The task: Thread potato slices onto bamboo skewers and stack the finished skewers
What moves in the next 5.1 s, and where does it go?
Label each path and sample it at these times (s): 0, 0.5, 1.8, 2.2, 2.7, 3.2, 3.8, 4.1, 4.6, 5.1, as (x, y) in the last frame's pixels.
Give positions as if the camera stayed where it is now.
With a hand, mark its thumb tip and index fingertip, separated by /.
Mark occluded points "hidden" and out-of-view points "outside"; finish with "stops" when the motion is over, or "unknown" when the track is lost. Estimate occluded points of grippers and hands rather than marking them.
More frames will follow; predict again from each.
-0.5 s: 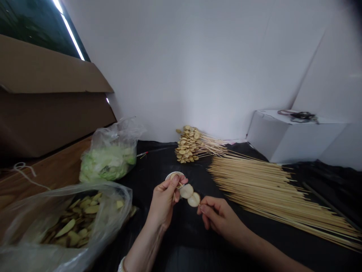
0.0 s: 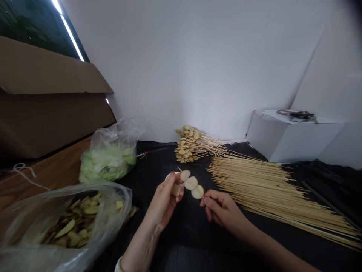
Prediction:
bamboo skewer with potato slices: (195, 188) (193, 190) (191, 195) (191, 194) (191, 194) (192, 194) (193, 190) (193, 191) (192, 192) (194, 188)
small oval potato slice: (185, 175) (183, 178) (182, 183) (181, 182) (181, 182) (182, 182) (185, 177) (184, 178) (184, 179) (187, 177)
pale potato slice: (176, 190) (169, 175) (174, 174) (173, 174) (174, 174) (175, 175) (179, 178) (178, 179) (178, 179) (180, 176)
left hand: (176, 173)/(186, 176) (175, 176)/(173, 169) (176, 175)/(172, 176) (174, 174)/(174, 172) (177, 175)/(179, 174) (180, 177)/(182, 178) (183, 177)/(188, 179) (185, 178)/(188, 180) (182, 177)/(187, 181) (174, 175)/(178, 171)

